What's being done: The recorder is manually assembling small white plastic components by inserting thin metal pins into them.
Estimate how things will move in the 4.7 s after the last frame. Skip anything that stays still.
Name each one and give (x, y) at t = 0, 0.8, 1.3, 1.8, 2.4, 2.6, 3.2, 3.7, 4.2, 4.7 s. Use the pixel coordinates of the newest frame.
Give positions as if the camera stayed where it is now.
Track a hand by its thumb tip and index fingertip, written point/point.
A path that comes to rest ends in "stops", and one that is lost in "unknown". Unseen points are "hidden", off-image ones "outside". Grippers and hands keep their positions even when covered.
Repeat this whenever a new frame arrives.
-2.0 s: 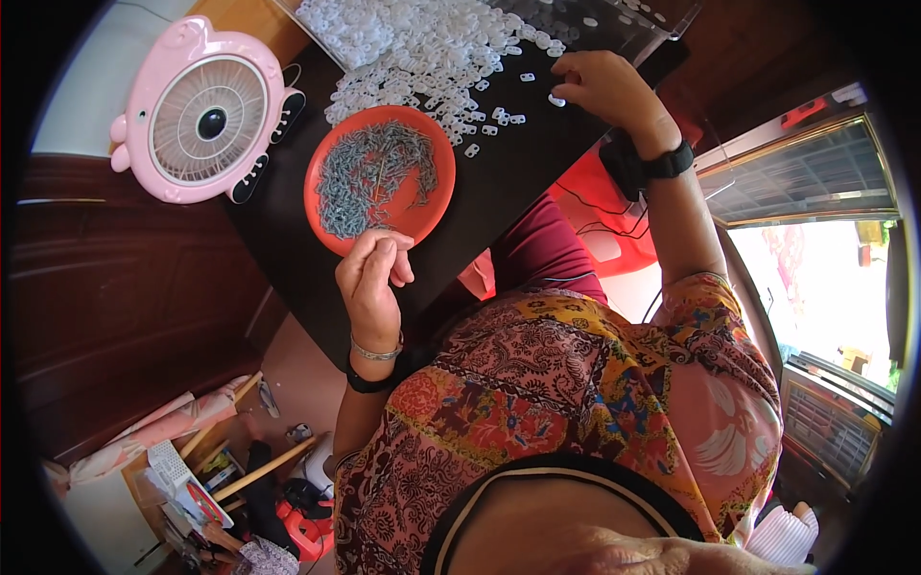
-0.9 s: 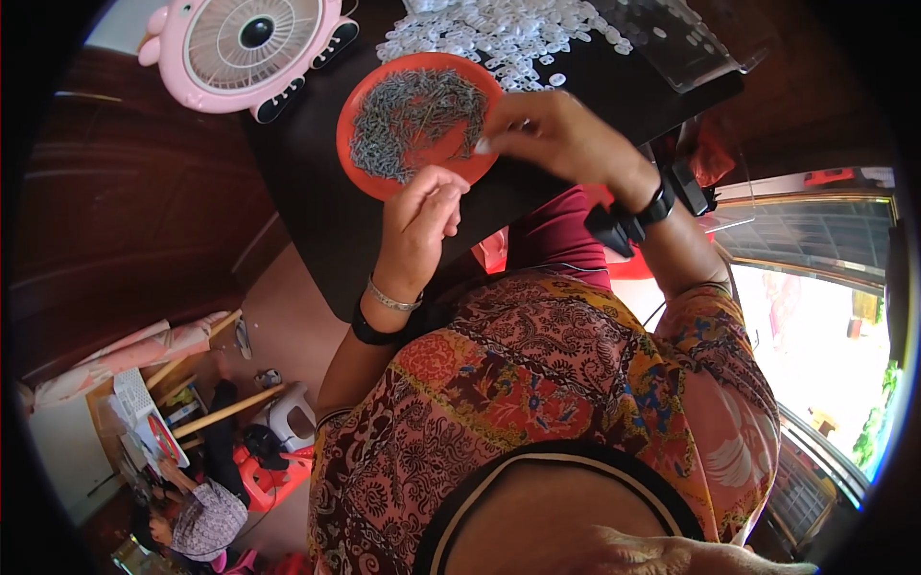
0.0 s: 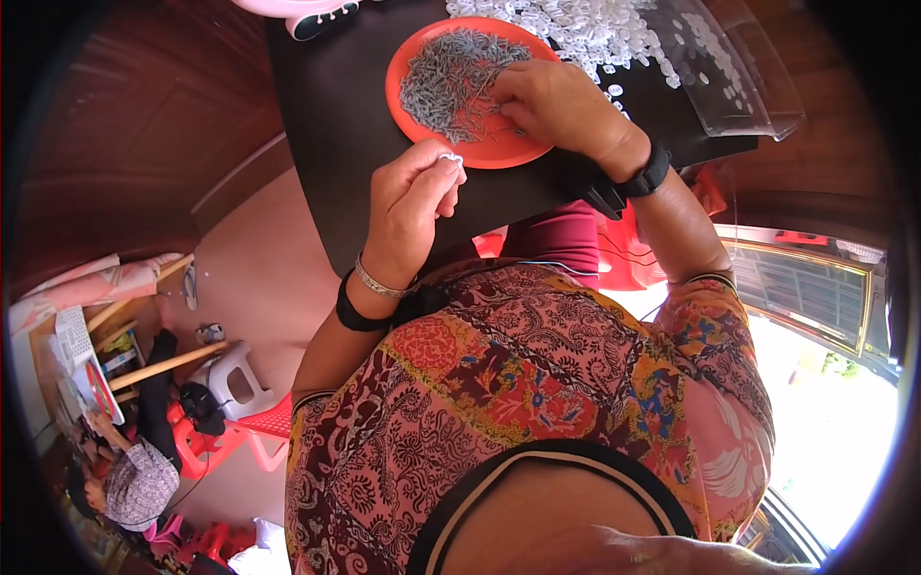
small white plastic piece: (453, 158) (457, 154) (465, 142) (485, 30) (475, 24) (485, 29) (488, 41) (489, 48) (493, 46) (477, 33)
thin metal pin: hidden hidden (469, 93) (479, 62) (494, 15) (498, 15) (493, 25) (492, 34) (488, 28) (483, 22)
left hand: (449, 157)/(455, 184) (456, 156)/(462, 180) (466, 147)/(465, 159) (479, 37)/(481, 52) (473, 23)/(479, 52) (488, 34)/(495, 60) (482, 47)/(474, 71) (486, 54)/(473, 77) (493, 49)/(477, 77) (478, 37)/(472, 64)
right hand: (509, 106)/(505, 95) (508, 96)/(517, 108) (486, 93)/(481, 106) (481, 27)/(484, 42) (515, 8)/(501, 19) (517, 14)/(506, 20) (506, 26)/(505, 35) (505, 36)/(508, 41) (504, 40)/(504, 38) (579, 12)/(581, 5)

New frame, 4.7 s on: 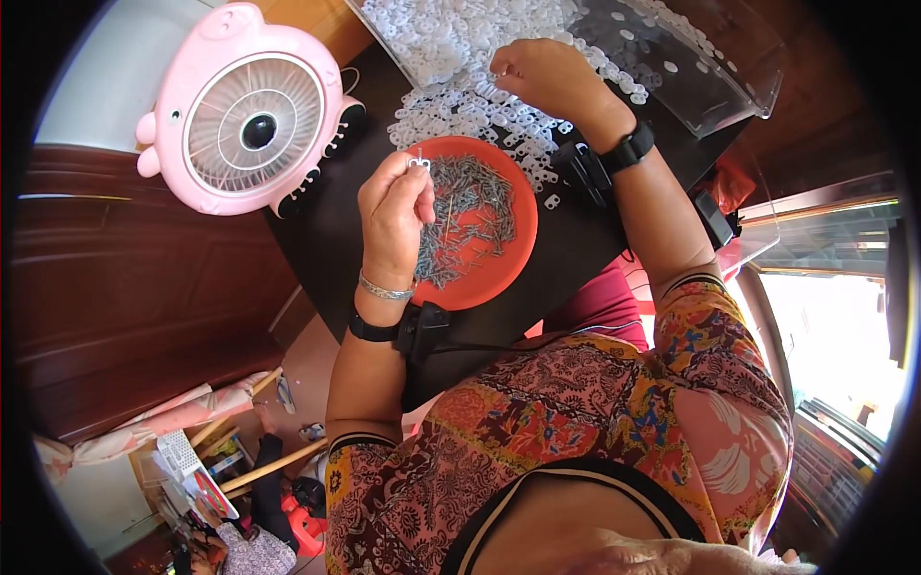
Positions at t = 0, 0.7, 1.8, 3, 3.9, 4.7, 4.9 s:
small white plastic piece: (420, 164) (435, 164) (430, 167) (436, 169) (438, 173) hidden hidden
small white oval plastic piece: hidden hidden (435, 144) (434, 141) (433, 164) (436, 169) (439, 173)
left hand: (421, 167)/(428, 190) (433, 168)/(438, 193) (428, 170)/(439, 188) (429, 173)/(442, 193) (432, 176)/(443, 197) (426, 170)/(450, 182) (420, 170)/(444, 181)
right hand: (503, 79)/(503, 69) (507, 86)/(501, 83) (444, 139)/(427, 137) (440, 134)/(430, 138) (441, 162)/(430, 158) (447, 195)/(433, 168) (443, 197)/(425, 164)

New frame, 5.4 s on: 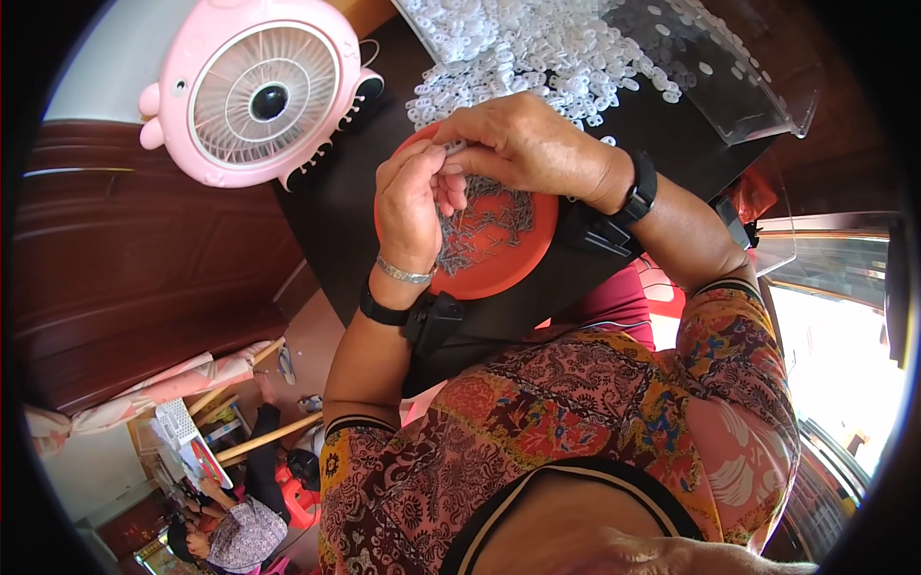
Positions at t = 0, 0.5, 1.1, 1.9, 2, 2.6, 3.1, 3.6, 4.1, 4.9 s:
small white plastic piece: hidden hidden hidden (444, 154) (442, 150) (435, 158) (428, 164) (432, 160) (430, 163) (437, 148)
thin metal pin: hidden hidden hidden hidden hidden hidden (419, 155) (425, 148) (427, 149) (432, 137)
small white oval plastic piece: (455, 147) (445, 145) (444, 140) (437, 143) (434, 139) (431, 132) (397, 132) (412, 136) (415, 135) (437, 140)
left hand: (430, 146)/(455, 169) (420, 143)/(455, 152) (422, 143)/(446, 156) (421, 146)/(447, 153) (414, 143)/(442, 151) (421, 134)/(441, 153) (380, 135)/(407, 147) (393, 136)/(423, 149) (393, 136)/(423, 150) (417, 141)/(442, 149)
right hand: (459, 165)/(443, 139) (446, 165)/(430, 139) (450, 168)/(438, 129) (445, 171)/(429, 130) (446, 170)/(431, 131) (443, 155)/(443, 148) (440, 170)/(440, 173) (441, 160)/(439, 170) (442, 161)/(440, 170) (447, 144)/(450, 152)

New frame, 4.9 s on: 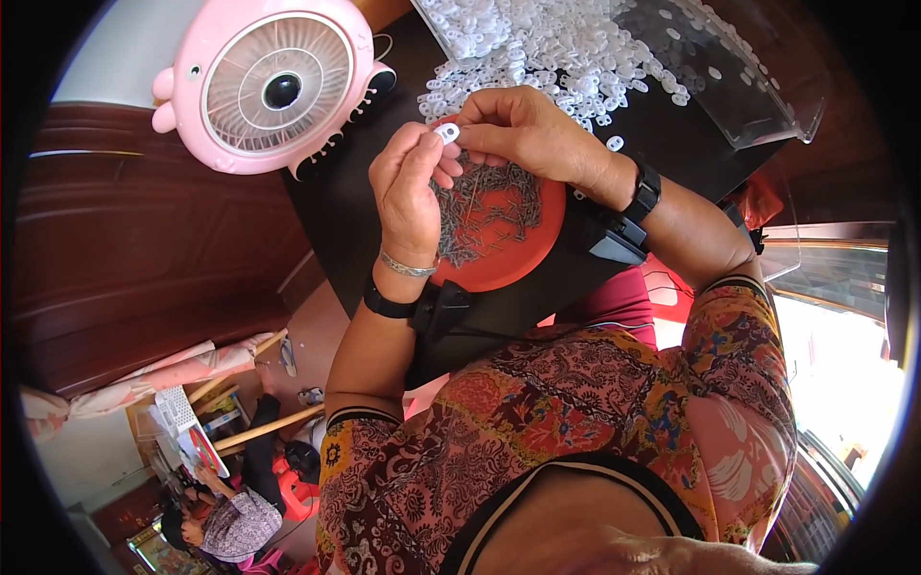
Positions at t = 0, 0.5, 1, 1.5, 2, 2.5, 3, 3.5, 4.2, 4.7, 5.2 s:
small white oval plastic piece: (448, 132) (425, 128) (430, 123) (440, 125) (445, 128) (455, 136) (460, 143) (462, 144) (463, 146) (468, 156) (462, 140)
left hand: (427, 133)/(452, 141) (411, 129)/(439, 141) (416, 125)/(442, 135) (427, 127)/(448, 140) (430, 128)/(452, 143) (437, 135)/(455, 152) (439, 142)/(456, 159) (439, 143)/(460, 157) (438, 146)/(459, 169) (438, 151)/(465, 169) (439, 137)/(460, 155)
right hand: (457, 136)/(459, 144) (459, 128)/(465, 140) (458, 145)/(459, 151) (457, 141)/(457, 146) (453, 152)/(443, 123) (458, 162)/(442, 125) (460, 166)/(448, 132) (461, 166)/(453, 137) (464, 172)/(454, 138) (465, 176)/(461, 149) (464, 166)/(449, 131)

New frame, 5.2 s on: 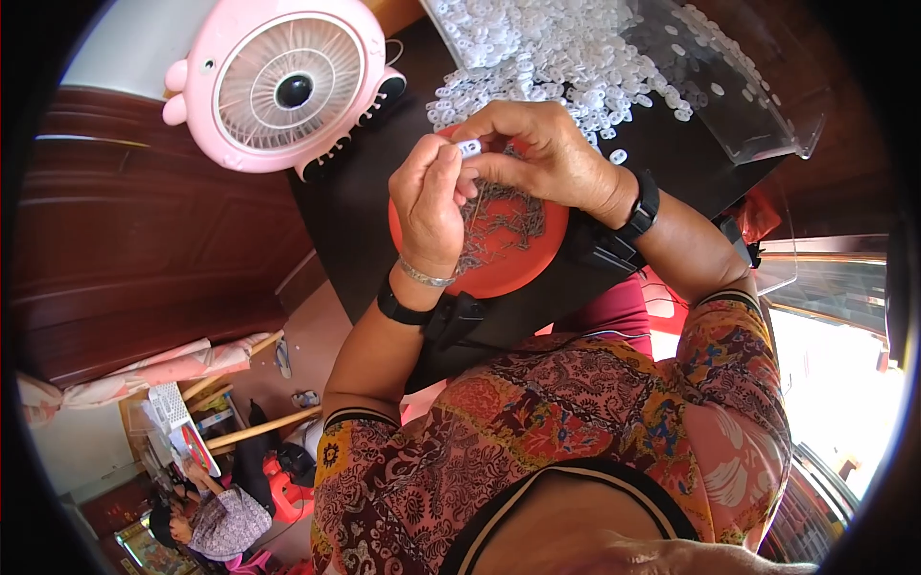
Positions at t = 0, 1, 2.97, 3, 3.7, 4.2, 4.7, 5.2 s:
small white plastic piece: hidden hidden hidden hidden hidden (490, 100) (415, 167) (430, 179)
left hand: (447, 144)/(466, 163) (454, 144)/(468, 164) (460, 177)/(469, 203) (462, 179)/(470, 205) (456, 191)/(465, 211) (446, 184)/(458, 193) (418, 175)/(433, 189) (420, 177)/(432, 190)
right hand: (470, 174)/(457, 139) (543, 75)/(537, 52) (512, 95)/(506, 87) (509, 97)/(503, 88) (516, 86)/(518, 82) (495, 100)/(493, 107) (423, 166)/(425, 163) (440, 178)/(433, 175)

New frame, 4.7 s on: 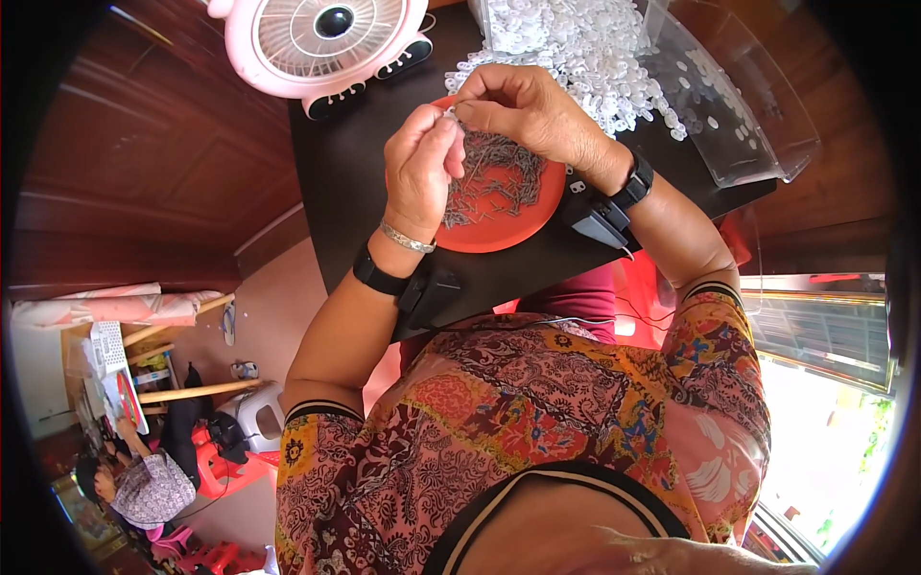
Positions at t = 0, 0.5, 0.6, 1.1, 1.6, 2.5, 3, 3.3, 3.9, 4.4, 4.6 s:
small white plastic piece: (450, 114) (460, 131) (462, 135) (459, 128) (454, 123) (426, 116) (411, 112) (419, 113) (462, 130) stops
left hand: (452, 121)/(461, 140) (452, 124)/(459, 142) (455, 126)/(459, 145) (446, 123)/(470, 144) (448, 129)/(457, 143) (448, 134)/(462, 152) (395, 112)/(416, 123) (404, 113)/(425, 125) (457, 131)/(475, 147) (454, 130)/(467, 148) (456, 133)/(466, 148)
right hand: (462, 112)/(460, 114) (471, 132)/(462, 129) (468, 131)/(455, 125) (475, 128)/(471, 127) (469, 135)/(452, 121) (467, 141)/(451, 120) (468, 192)/(452, 182) (475, 169)/(470, 158) (469, 106)/(464, 118) (469, 106)/(467, 115) (463, 117)/(463, 124)

